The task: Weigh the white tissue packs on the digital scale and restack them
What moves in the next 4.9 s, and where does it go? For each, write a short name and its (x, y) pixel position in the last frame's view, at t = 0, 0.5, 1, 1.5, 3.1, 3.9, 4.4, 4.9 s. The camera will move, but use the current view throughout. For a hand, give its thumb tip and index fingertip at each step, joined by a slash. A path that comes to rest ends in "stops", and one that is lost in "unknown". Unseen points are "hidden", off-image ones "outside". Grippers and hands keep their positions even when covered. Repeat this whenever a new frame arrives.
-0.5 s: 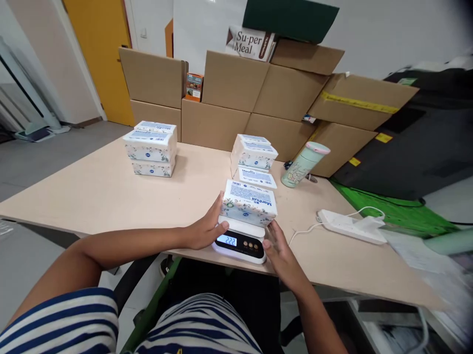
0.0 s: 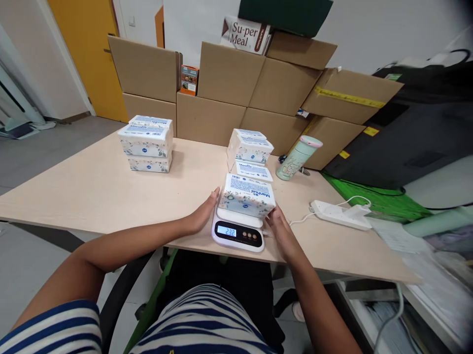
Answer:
white tissue pack: (248, 196) (242, 191) (243, 190) (243, 190) (234, 185) (144, 180) (144, 170) (144, 170)
right hand: (273, 206)/(265, 193) (276, 180)/(249, 182) (294, 178)/(274, 181) (294, 180)/(274, 180) (240, 185)/(243, 165) (157, 189)/(155, 172) (281, 174)/(282, 168) (262, 180)/(259, 174)

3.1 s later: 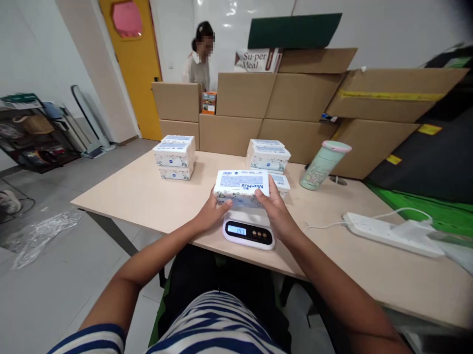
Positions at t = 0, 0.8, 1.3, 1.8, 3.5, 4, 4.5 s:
white tissue pack: (242, 188) (168, 184) (170, 177) stops
white tissue pack: (279, 184) (279, 184) (279, 184) (270, 178) (250, 198) (256, 198) (255, 197)
left hand: (228, 197)/(226, 181) (164, 194)/(160, 188) (169, 184)/(167, 174) (248, 164)/(248, 172) (224, 171)/(238, 175) (235, 178)/(240, 183) unknown
right hand: (243, 187)/(252, 169) (179, 192)/(179, 178) (300, 180)/(303, 173) (278, 186)/(277, 181) (253, 215)/(269, 181) (258, 213)/(277, 180) (281, 205)/(292, 176)

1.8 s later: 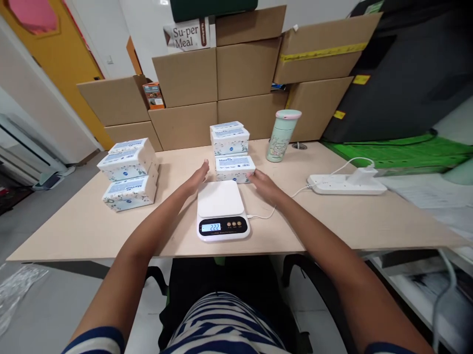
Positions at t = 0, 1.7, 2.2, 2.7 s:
white tissue pack: (235, 168) (219, 195) (224, 193) (225, 192)
left hand: (210, 160)/(215, 167) (185, 175)/(205, 173) (199, 178)/(208, 180) unknown
right hand: (244, 173)/(244, 167) (225, 212)/(234, 171) (229, 209)/(241, 168) (247, 195)/(254, 160)

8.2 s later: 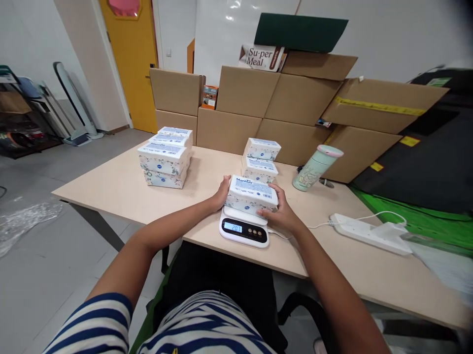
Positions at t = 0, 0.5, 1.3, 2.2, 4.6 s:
white tissue pack: (252, 196) (253, 197) (252, 197) (252, 197) (235, 167)
right hand: (256, 210)/(266, 184) (256, 208)/(267, 183) (289, 196)/(286, 173) (317, 188)/(311, 175) (234, 173)/(246, 156)

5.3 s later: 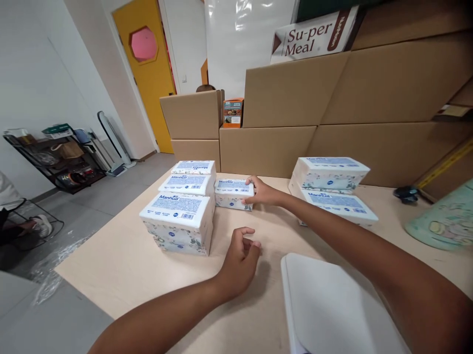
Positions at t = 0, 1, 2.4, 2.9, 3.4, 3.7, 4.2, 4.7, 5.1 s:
white tissue pack: (338, 208) (328, 214) (354, 277) (346, 274) (340, 267) (340, 267) (340, 267) (340, 267) (346, 272)
left hand: (261, 240)/(253, 233) (261, 237)/(252, 228) (282, 238)/(281, 217) (287, 241)/(298, 221) unknown
right hand: (242, 203)/(246, 184) (322, 228)/(313, 194) outside/(403, 234) (454, 272)/(364, 248) outside/(389, 240) outside/(427, 237) outside/(435, 233) outside/(414, 234) (466, 262)/(369, 246)

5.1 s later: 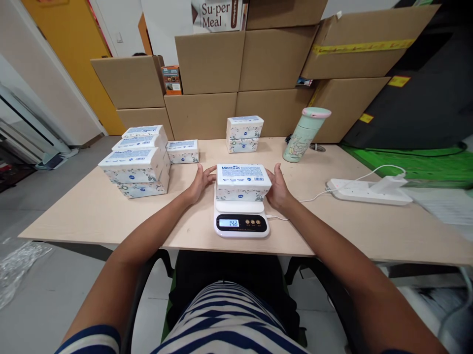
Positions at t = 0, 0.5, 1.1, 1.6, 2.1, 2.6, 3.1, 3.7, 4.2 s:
left hand: (203, 161)/(222, 164) (203, 160)/(223, 167) (204, 159)/(222, 168) (204, 159)/(223, 170) (204, 159)/(224, 171) (192, 155)/(213, 166) (193, 155)/(214, 167) (194, 155)/(213, 166) (233, 199)/(218, 159)
right hand: (277, 157)/(252, 165) (276, 156)/(254, 163) (275, 157)/(253, 166) (275, 157)/(251, 167) (280, 159)/(258, 165) (287, 158)/(263, 163) (288, 158)/(264, 163) (296, 158)/(265, 159) (243, 198)/(236, 168)

